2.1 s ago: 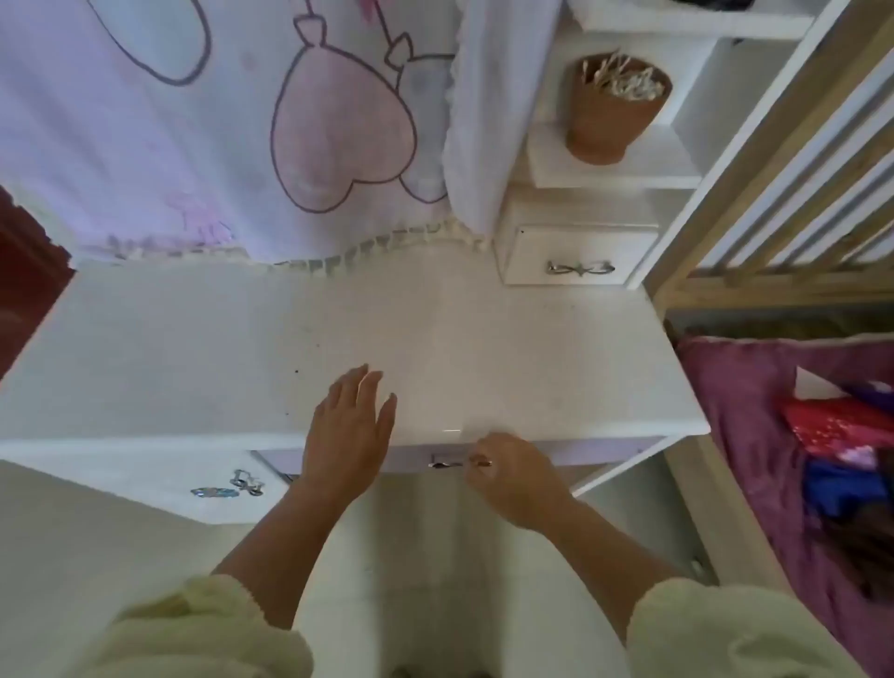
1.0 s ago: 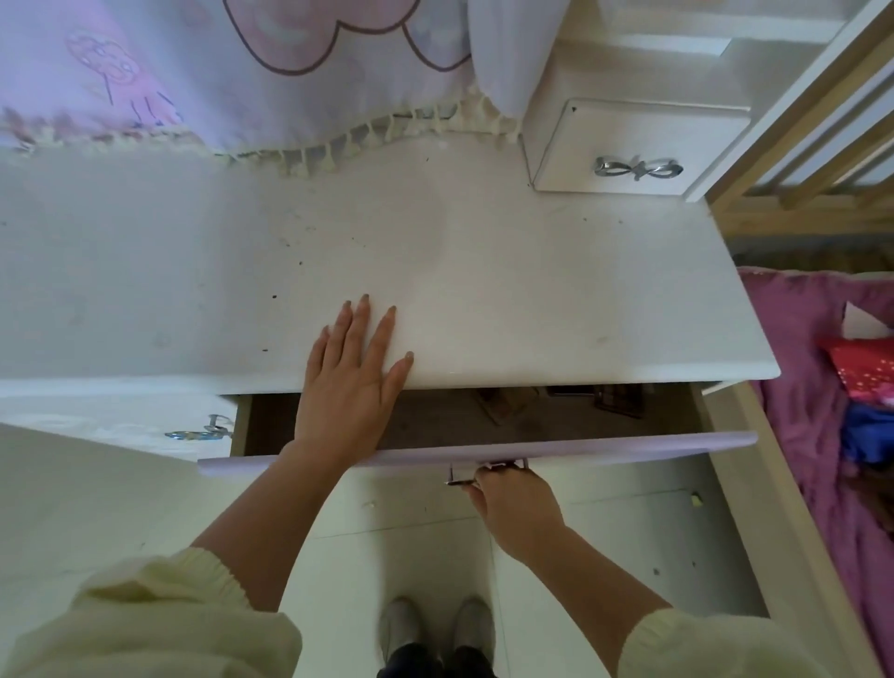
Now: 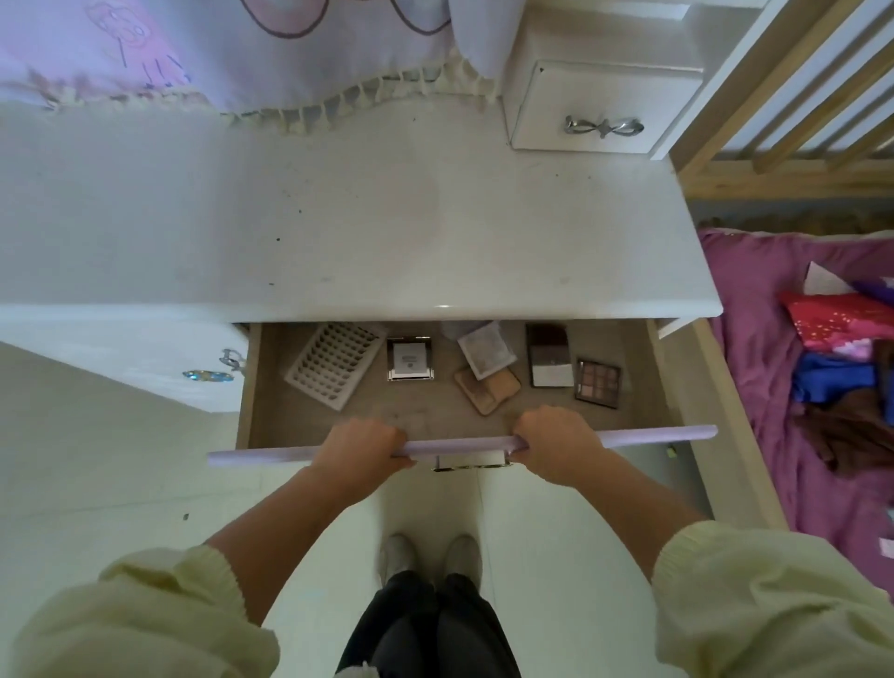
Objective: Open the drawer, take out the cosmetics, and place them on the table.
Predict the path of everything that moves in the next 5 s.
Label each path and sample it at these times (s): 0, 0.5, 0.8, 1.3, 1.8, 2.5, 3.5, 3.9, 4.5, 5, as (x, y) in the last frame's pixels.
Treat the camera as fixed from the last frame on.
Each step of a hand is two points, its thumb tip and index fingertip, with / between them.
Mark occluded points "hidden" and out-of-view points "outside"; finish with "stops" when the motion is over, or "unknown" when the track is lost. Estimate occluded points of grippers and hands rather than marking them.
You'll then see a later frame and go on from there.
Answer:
wide wooden drawer with lilac front: (461, 391) (461, 417) (452, 443) stops
clear false eyelash box: (334, 363) (334, 363) (334, 363) (342, 374) (354, 384) (271, 414) (39, 143) (52, 141) (38, 117) (43, 132)
square silver compact: (409, 358) (409, 358) (409, 358) (398, 379) (396, 382) (364, 387) (128, 124) (133, 122) stops
left hand: (417, 449)/(401, 440) (411, 483)/(405, 482) (420, 471)/(417, 456) (360, 408)/(300, 363) (361, 405)/(328, 381) (267, 407)/(264, 404) (16, 125)/(2, 111) (66, 147)/(3, 97) (69, 147)/(43, 121) (295, 302)/(297, 286)
right hand: (509, 446)/(519, 440) (517, 476)/(521, 479) (496, 469)/(472, 435) (405, 410)/(401, 349) (398, 417)/(406, 339) (353, 389)/(373, 374) (122, 130)/(156, 133) (127, 119)/(155, 109) (133, 114)/(156, 102) (334, 277)/(341, 277)

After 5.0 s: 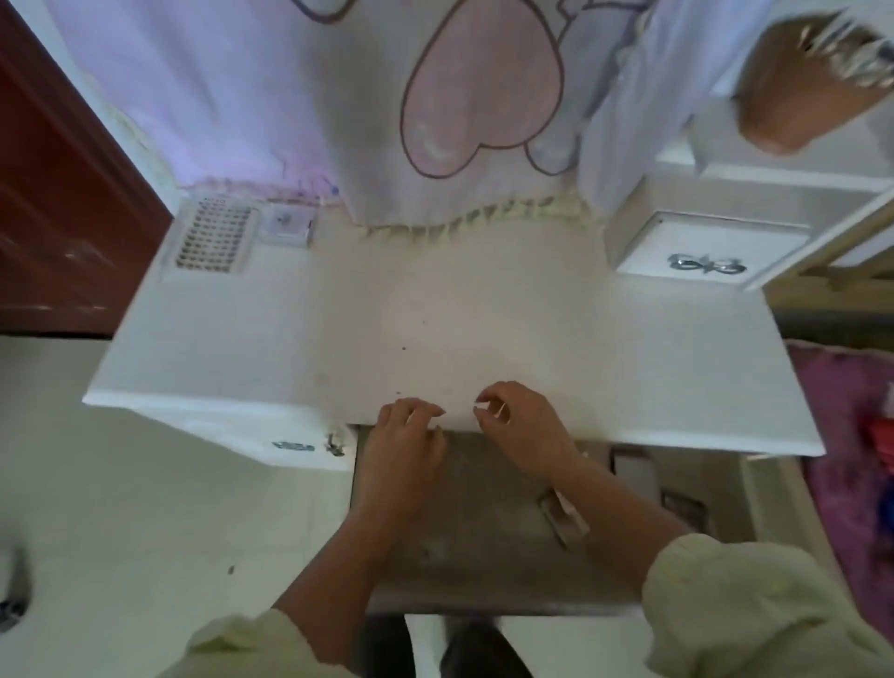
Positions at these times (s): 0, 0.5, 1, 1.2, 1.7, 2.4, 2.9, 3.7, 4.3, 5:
orange makeup palette: (562, 519) (562, 519) (589, 527) (595, 526) (575, 532) (416, 289) (364, 244) (367, 244) (359, 243) (359, 243)
small clear white eyeshadow palette: hidden (585, 491) (578, 489) (584, 486) (583, 475) (497, 299) (421, 250) (414, 249) stops
left hand: (441, 429)/(441, 411) (564, 548)/(541, 507) (596, 539)/(545, 493) (592, 541)/(548, 497) (558, 522)/(559, 524) (386, 268)/(396, 280) (352, 215)/(343, 203) (373, 243)/(347, 212) (447, 321)/(442, 304) (635, 543)/(624, 516)
right hand: (475, 407)/(477, 402) (593, 506)/(603, 497) (571, 501)/(594, 471) (582, 491)/(593, 474) (592, 486)/(601, 481) (498, 286)/(503, 301) (423, 240)/(428, 258) (413, 242)/(439, 236) (490, 334)/(493, 330) (694, 522)/(692, 516)

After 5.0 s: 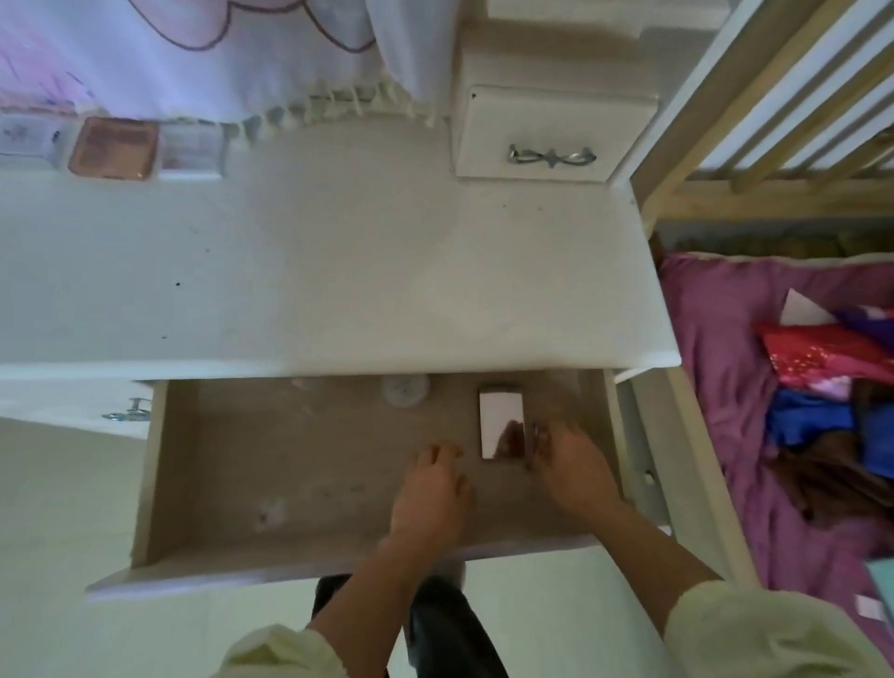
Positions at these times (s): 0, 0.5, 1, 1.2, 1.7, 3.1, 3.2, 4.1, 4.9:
rectangular pink and black makeup case: (501, 424) (506, 415) (521, 410) (526, 410) (509, 421) (279, 160) (280, 162) (270, 154) (270, 162)
dark nine-color eyeshadow palette: (545, 445) (545, 446) (546, 465) (560, 460) (558, 452) (358, 161) (353, 157) (337, 155) (339, 157)
left hand: (463, 469)/(461, 443) (524, 426)/(471, 413) (529, 436)/(486, 406) (533, 440)/(485, 396) (514, 445)/(508, 448) (303, 176)/(270, 134) (303, 184)/(267, 134) (293, 176)/(264, 129) (278, 344)/(254, 292)
right hand: (534, 440)/(536, 435) (548, 460)/(550, 410) (539, 469)/(549, 428) (553, 448)/(556, 451) (548, 449)/(557, 452) (360, 159)/(383, 162) (351, 154)/(381, 160) (344, 150)/(381, 170) (393, 411)/(412, 406)

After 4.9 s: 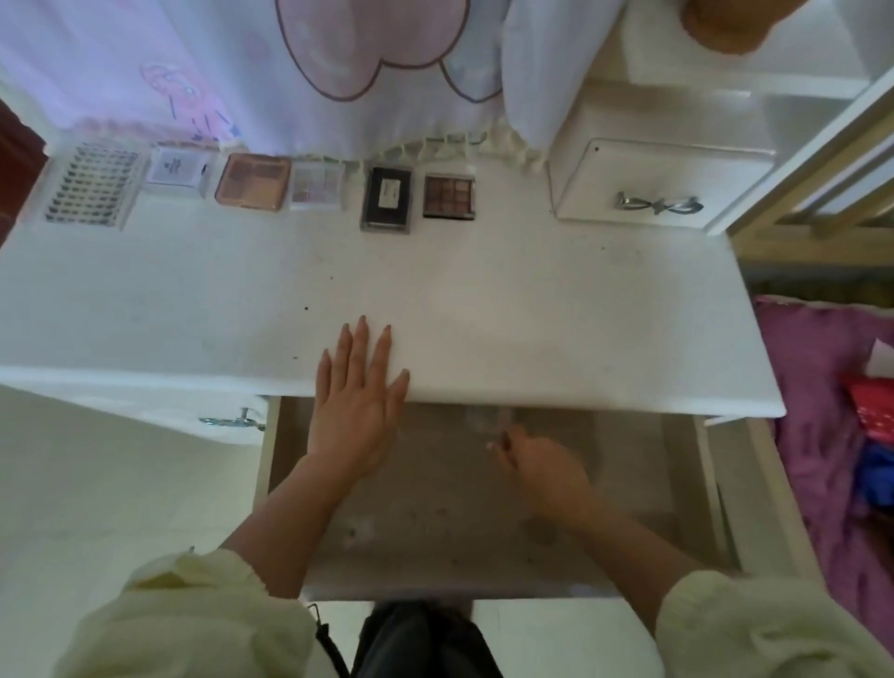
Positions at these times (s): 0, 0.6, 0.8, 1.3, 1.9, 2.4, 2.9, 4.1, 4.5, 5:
wide wooden drawer with lilac front: (489, 500) (489, 500) (489, 500) (489, 500) (489, 500) (489, 500) (489, 500) (481, 499) (483, 462) (490, 463)
round translucent powder jar: (487, 419) (479, 416) (463, 424) (472, 399) (521, 215) (516, 197) stops
left hand: (402, 374)/(381, 324) (401, 379)/(386, 333) (401, 377)/(383, 330) (404, 364)/(383, 313) (414, 314)/(397, 268) (409, 315)/(394, 272) (418, 373)/(407, 324) (434, 581)/(437, 566) (441, 504)/(437, 489) (444, 509)/(433, 388)
right hand: (491, 443)/(505, 439) (441, 421)/(500, 393) (444, 441)/(455, 429) (458, 384)/(478, 382) (528, 207)/(528, 227) (522, 200)/(540, 224) (521, 341)/(529, 342) (553, 584)/(554, 563) (560, 507)/(551, 478) (554, 510)/(574, 389)

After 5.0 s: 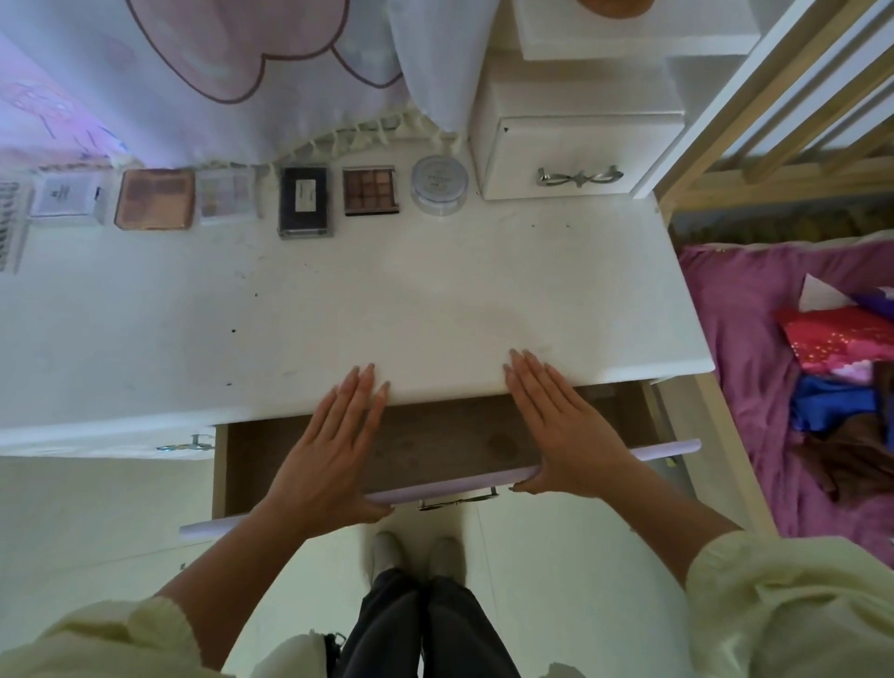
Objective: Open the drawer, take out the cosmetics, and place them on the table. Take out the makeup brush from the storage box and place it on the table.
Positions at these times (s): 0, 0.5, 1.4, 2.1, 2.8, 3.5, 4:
wide wooden drawer with lilac front: (444, 454) (442, 407) (437, 416) (356, 514) hidden hidden hidden
left hand: (401, 508)/(376, 391) (376, 426)/(380, 339) (388, 418)/(379, 343) (25, 543)/(19, 505) unknown
right hand: (509, 489)/(516, 371) (503, 413)/(504, 331) (522, 393)/(501, 325) (94, 489)/(91, 418) unknown

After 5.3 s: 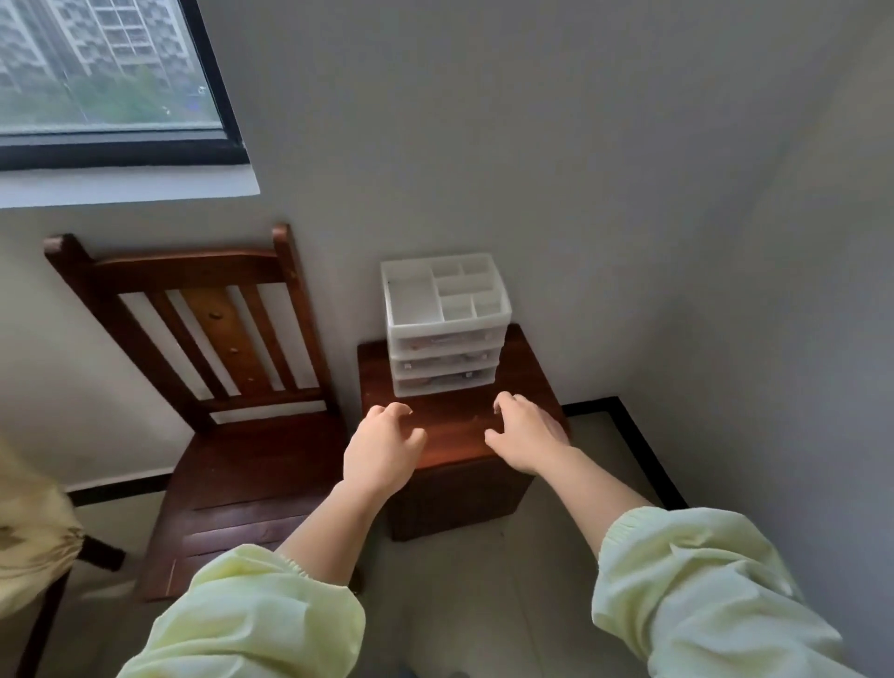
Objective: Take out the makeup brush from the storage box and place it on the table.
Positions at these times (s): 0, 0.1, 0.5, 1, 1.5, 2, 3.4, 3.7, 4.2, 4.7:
gold makeup tube: hidden hidden hidden hidden hidden (430, 354) (446, 357) (452, 360) (447, 360) (442, 359)
slim silver-white makeup pen: hidden hidden hidden hidden hidden (468, 322) (468, 322) (464, 322) (467, 314) (485, 305)
left hand: (418, 422)/(408, 402) (413, 399)/(406, 386) (392, 315)/(388, 339) (397, 306)/(390, 334) (399, 317)/(392, 346) (402, 374)/(406, 382) (432, 367)/(439, 327) (431, 366)/(443, 341) (446, 351)/(447, 349) (430, 368)/(431, 368)
right hand: (488, 422)/(496, 404) (478, 404)/(485, 389) (445, 354)/(450, 354) (452, 341)/(454, 338) (473, 346)/(463, 363) (486, 371)/(480, 375) (483, 356)/(475, 355) (482, 353)/(474, 353) (479, 350)/(474, 346) (500, 335)/(496, 344)

